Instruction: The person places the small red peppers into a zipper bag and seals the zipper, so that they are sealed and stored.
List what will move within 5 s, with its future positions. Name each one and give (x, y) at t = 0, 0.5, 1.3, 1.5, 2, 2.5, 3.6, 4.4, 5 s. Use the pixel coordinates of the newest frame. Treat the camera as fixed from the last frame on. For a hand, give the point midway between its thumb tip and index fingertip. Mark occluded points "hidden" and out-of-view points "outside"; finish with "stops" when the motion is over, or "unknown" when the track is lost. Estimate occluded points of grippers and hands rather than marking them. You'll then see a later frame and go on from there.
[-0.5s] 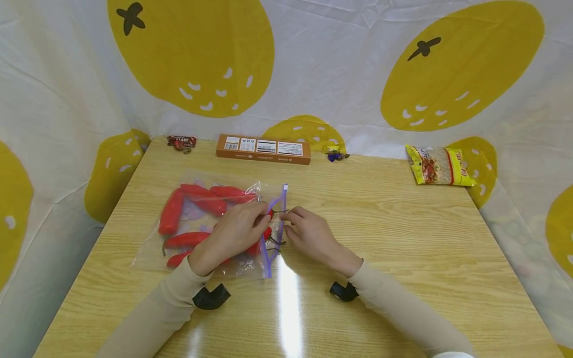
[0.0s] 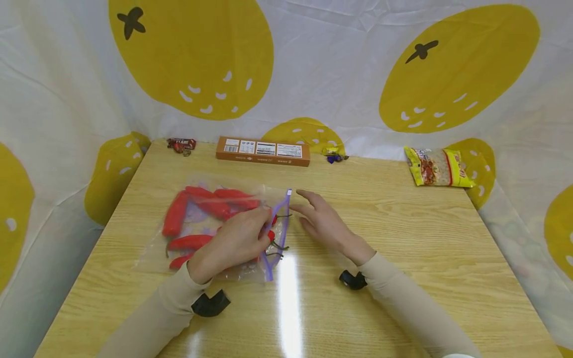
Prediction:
clear zipper bag with red peppers: (219, 229) (244, 233) (304, 210) (314, 208) (302, 225) (302, 220) (304, 224) (301, 225) (308, 223)
left hand: (265, 234) (272, 248) (259, 230) (248, 193) (236, 165) (295, 156) (352, 171) (339, 177) (274, 168)
right hand: (295, 213) (313, 216) (384, 193) (397, 177) (385, 175) (388, 172) (390, 176) (372, 178) (385, 170)

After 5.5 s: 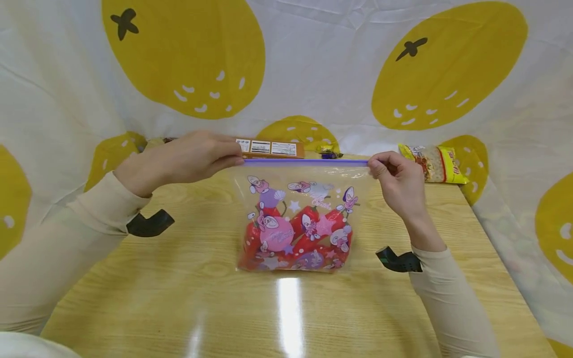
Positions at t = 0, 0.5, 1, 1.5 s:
clear zipper bag with red peppers: (299, 216) (300, 217) (298, 216) (284, 203)
left hand: (235, 165) (240, 168) (229, 156) (258, 194)
right hand: (371, 162) (314, 170) (314, 179) (317, 180)

